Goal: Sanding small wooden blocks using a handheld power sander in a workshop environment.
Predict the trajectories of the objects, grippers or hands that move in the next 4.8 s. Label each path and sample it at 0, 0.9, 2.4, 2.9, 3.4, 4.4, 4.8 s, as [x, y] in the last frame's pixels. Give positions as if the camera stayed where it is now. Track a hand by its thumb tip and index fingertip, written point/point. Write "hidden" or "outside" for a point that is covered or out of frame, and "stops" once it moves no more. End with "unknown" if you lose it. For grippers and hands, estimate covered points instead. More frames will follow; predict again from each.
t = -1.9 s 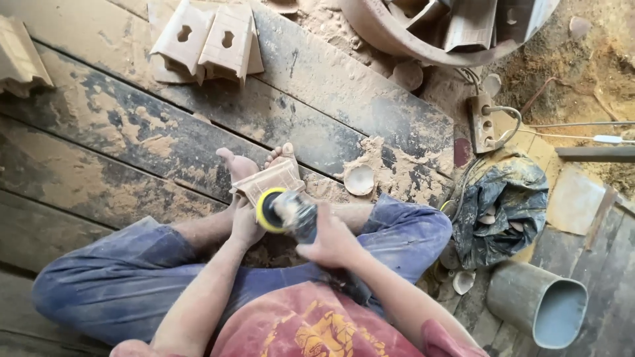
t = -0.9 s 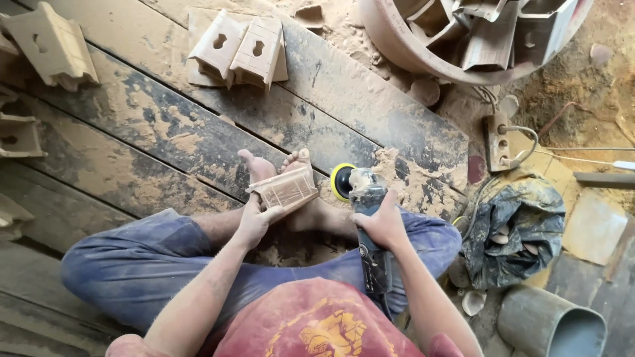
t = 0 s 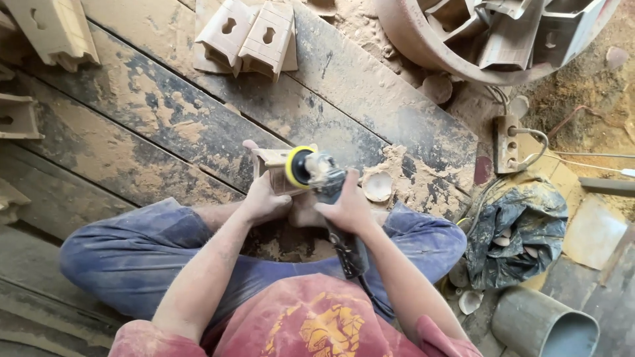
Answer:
handheld power sander with yellow disc: [330, 186] [358, 198] [308, 227] [344, 211] [364, 204] [359, 186] [338, 199]
hollow wooden block with keyhole cutout: [281, 169] [289, 175] [291, 183] [288, 187] [290, 189] [286, 170] [279, 177]
left hand: [296, 196]/[289, 177] [294, 201]/[289, 195] [294, 208]/[280, 203] [296, 207]/[284, 204] [297, 207]/[291, 200] [298, 198]/[290, 182] [291, 205]/[278, 198]
right hand: [316, 206]/[343, 179] [340, 211]/[369, 189] [297, 256]/[318, 219] [330, 235]/[354, 207] [350, 224]/[376, 202] [342, 202]/[370, 181] [323, 221]/[348, 195]

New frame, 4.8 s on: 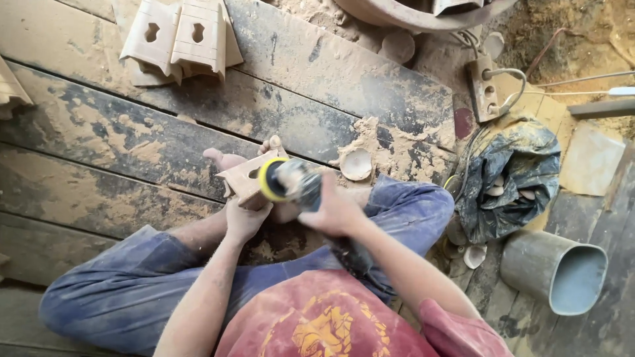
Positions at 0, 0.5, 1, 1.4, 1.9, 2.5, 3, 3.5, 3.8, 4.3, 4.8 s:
handheld power sander with yellow disc: [310, 191] [310, 201] [311, 204] [282, 219] [296, 199] [329, 175] [349, 191] [333, 187] [295, 183] [299, 184] [302, 190]
hollow wooden block with keyhole cutout: [253, 178] [258, 183] [262, 188] [270, 184] [265, 186] [266, 190] [259, 185] [256, 173] [246, 176] stops
left hand: [272, 204]/[257, 200] [277, 204]/[266, 198] [277, 204]/[270, 202] [274, 203]/[268, 206] [276, 201]/[269, 202] [285, 216]/[271, 200] [243, 181]/[247, 177] [257, 192]/[237, 165] [264, 204]/[258, 181] [263, 204]/[262, 191] [273, 204]/[266, 196]
right hand: [298, 218]/[319, 185] [301, 229]/[319, 194] [301, 232]/[321, 196] [277, 246]/[290, 206] [285, 228]/[304, 190] [314, 195]/[340, 165] [332, 211]/[363, 184] [319, 212]/[347, 179] [286, 214]/[303, 171] [289, 212]/[310, 172] [291, 223]/[312, 185]

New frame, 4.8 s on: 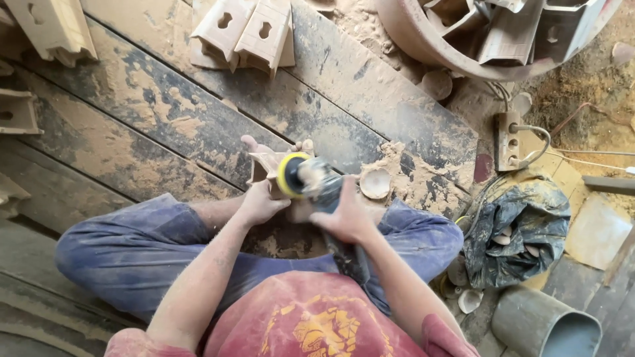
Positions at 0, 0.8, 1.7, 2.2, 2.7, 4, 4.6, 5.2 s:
handheld power sander with yellow disc: [327, 191] [323, 204] [319, 213] [307, 224] [329, 208] [366, 197] [349, 188] [318, 184]
hollow wooden block with keyhole cutout: [276, 171] [279, 174] [285, 179] [287, 180] [284, 186] [286, 187] [286, 171] [275, 168]
left hand: [293, 200]/[287, 192] [290, 201]/[283, 196] [290, 208]/[281, 203] [282, 204]/[278, 212] [293, 204]/[287, 205] [291, 211]/[285, 202] [289, 197]/[281, 165] [284, 196]/[280, 182]
right hand: [310, 220]/[336, 189] [307, 230]/[331, 198] [308, 239]/[330, 209] [298, 252]/[320, 214] [315, 233]/[340, 200] [345, 208]/[359, 184] [329, 211]/[358, 177] [306, 206]/[332, 174]

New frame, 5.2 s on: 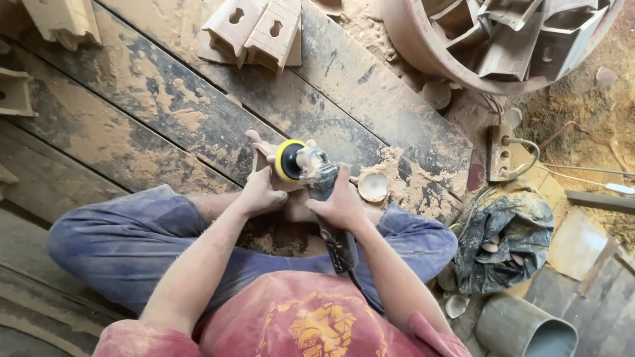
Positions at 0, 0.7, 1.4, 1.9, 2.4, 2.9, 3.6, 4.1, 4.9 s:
handheld power sander with yellow disc: [321, 181] [311, 194] [315, 205] [335, 203] [354, 197] [316, 213] [315, 226] [364, 198] [365, 202]
hollow wooden block with keyhole cutout: [277, 165] [277, 169] [281, 172] [282, 173] [290, 176] stops
left hand: [285, 192]/[281, 178] [288, 194]/[280, 190] [286, 203]/[275, 198] [289, 203]/[276, 199] [292, 201]/[279, 200] [285, 205]/[278, 205] [283, 207]/[276, 204] [289, 202]/[282, 202] [291, 201]/[279, 198]
right hand: [309, 203]/[335, 172] [296, 220]/[323, 181] [299, 230]/[324, 193] [317, 225]/[346, 197] [338, 213]/[367, 190] [303, 238]/[328, 204] [301, 253]/[325, 216] [348, 216]/[378, 194] [349, 220]/[375, 198]

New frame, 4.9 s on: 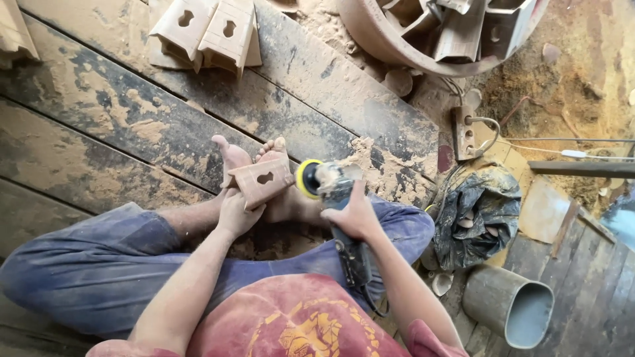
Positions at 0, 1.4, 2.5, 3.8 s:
handheld power sander with yellow disc: [338, 194] [318, 174] [355, 215] [379, 220]
hollow wooden block with keyhole cutout: [263, 181] [251, 164] [261, 187] [252, 185]
left hand: [267, 203]/[254, 201] [272, 191]/[261, 181] [261, 216]/[256, 198] [250, 210]/[240, 184]
right hand: [325, 214]/[348, 190] [306, 195]/[330, 169] [339, 235]/[367, 211] [361, 234]/[390, 214]

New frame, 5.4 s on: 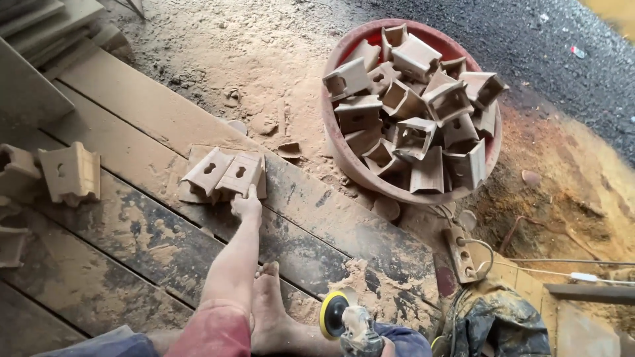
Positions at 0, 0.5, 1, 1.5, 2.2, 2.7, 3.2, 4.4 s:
handheld power sander with yellow disc: hidden [350, 344] [327, 331] [266, 308] [265, 321] [293, 326] [310, 328] [335, 337]
hollow wooden block with keyhole cutout: [241, 176] [254, 256] [251, 299] [232, 300] [243, 300] [248, 303] [257, 308] [253, 313]
left hand: [253, 185]/[244, 193] [252, 264]/[250, 243] [247, 309]/[246, 283] [253, 325]/[252, 296] [259, 328]/[254, 315] [258, 336]/[251, 331] [263, 338]/[253, 335] [264, 350]/[250, 333]

